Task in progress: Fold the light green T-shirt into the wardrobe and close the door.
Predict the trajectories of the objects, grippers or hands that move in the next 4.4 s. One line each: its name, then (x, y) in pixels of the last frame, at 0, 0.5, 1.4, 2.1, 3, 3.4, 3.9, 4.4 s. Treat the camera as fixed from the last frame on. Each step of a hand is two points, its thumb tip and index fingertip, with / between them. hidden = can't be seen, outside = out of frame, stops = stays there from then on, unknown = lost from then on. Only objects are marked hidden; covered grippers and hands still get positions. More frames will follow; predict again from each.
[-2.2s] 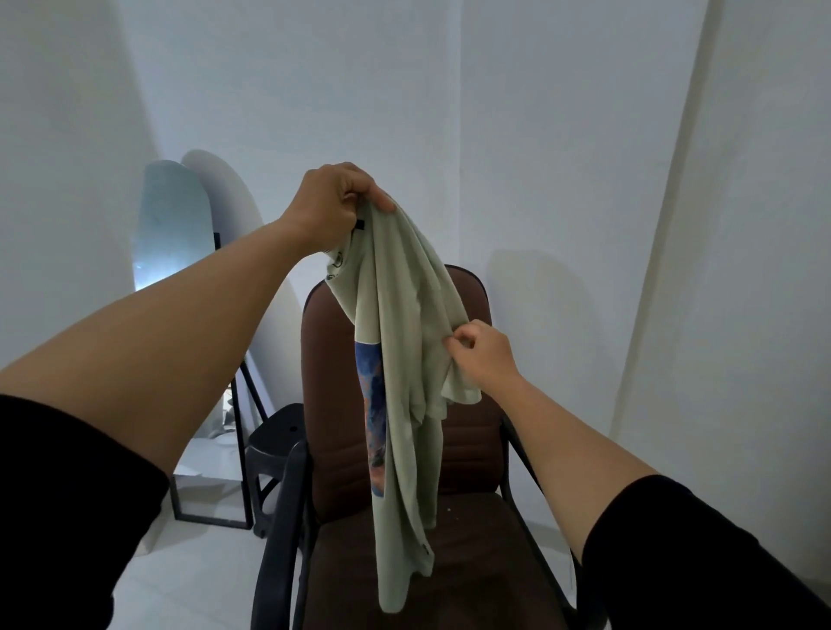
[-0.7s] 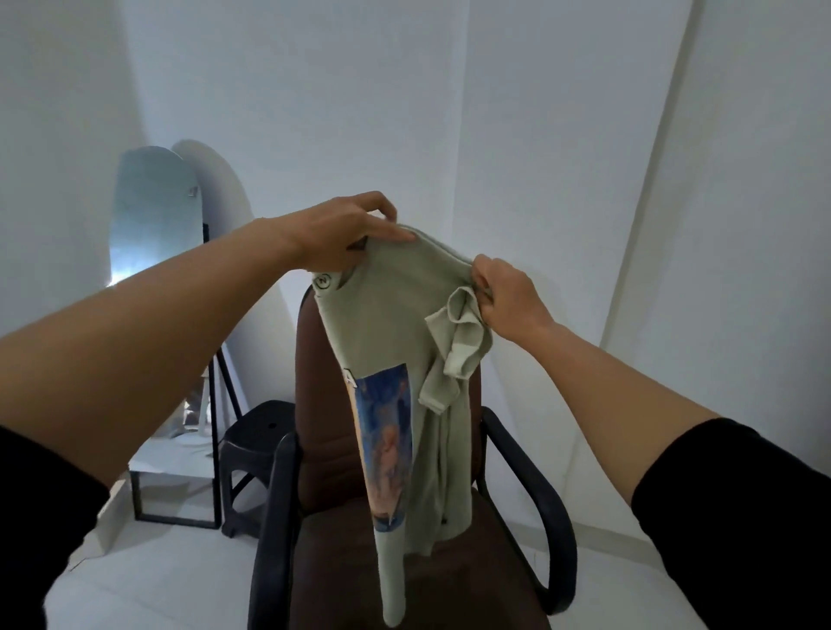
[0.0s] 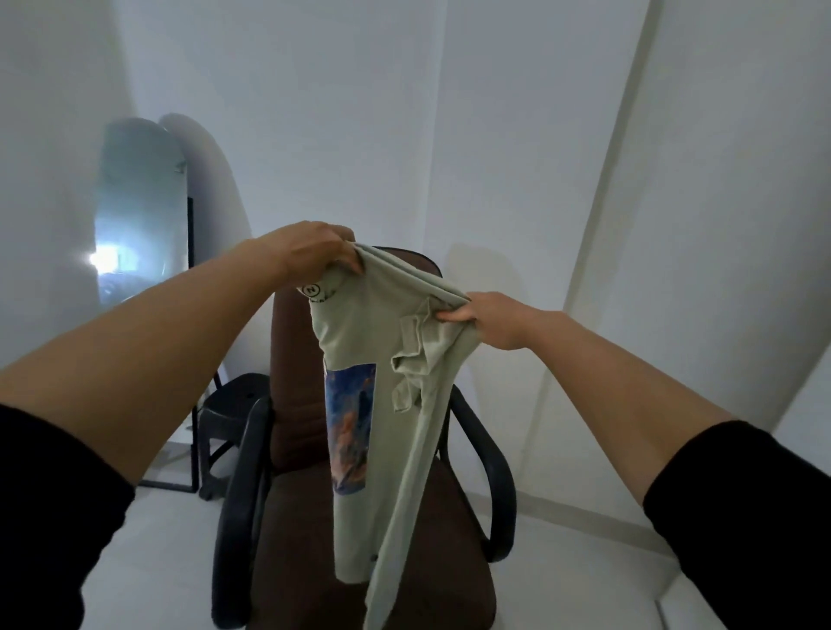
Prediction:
light green printed T-shirt: (387, 403) (431, 442) (401, 465) (402, 562) (384, 468) (390, 505) (386, 534) (381, 512)
left hand: (334, 262)/(366, 269) (352, 277)/(409, 275) (359, 376)/(377, 369) (379, 530)/(377, 535) (368, 413)/(368, 413) (372, 511)/(371, 510) (363, 492)/(345, 500) (345, 480)/(339, 469)
right hand: (474, 322)/(433, 316) (543, 338)/(484, 343) (436, 393)/(427, 393) (436, 522)/(430, 522) (408, 416)/(409, 416) (420, 506)/(419, 509) (407, 491)/(429, 479) (401, 481)/(410, 460)

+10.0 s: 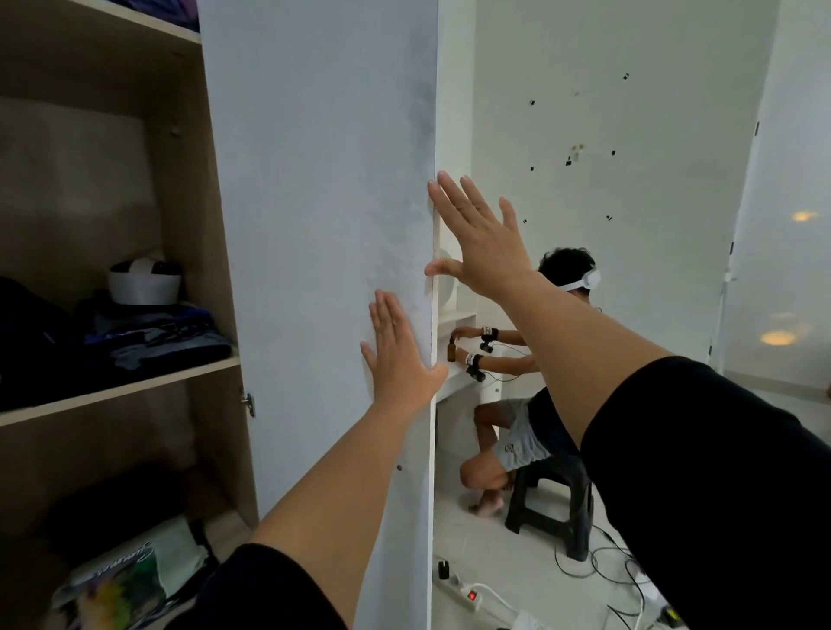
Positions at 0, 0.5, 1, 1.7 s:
white wardrobe door: (335, 299) (287, 355) (176, 387) (148, 328)
left hand: (444, 360)/(384, 295) (324, 409)/(262, 327) outside outside
right hand: (422, 267)/(435, 181) (260, 278)/(285, 162) outside outside

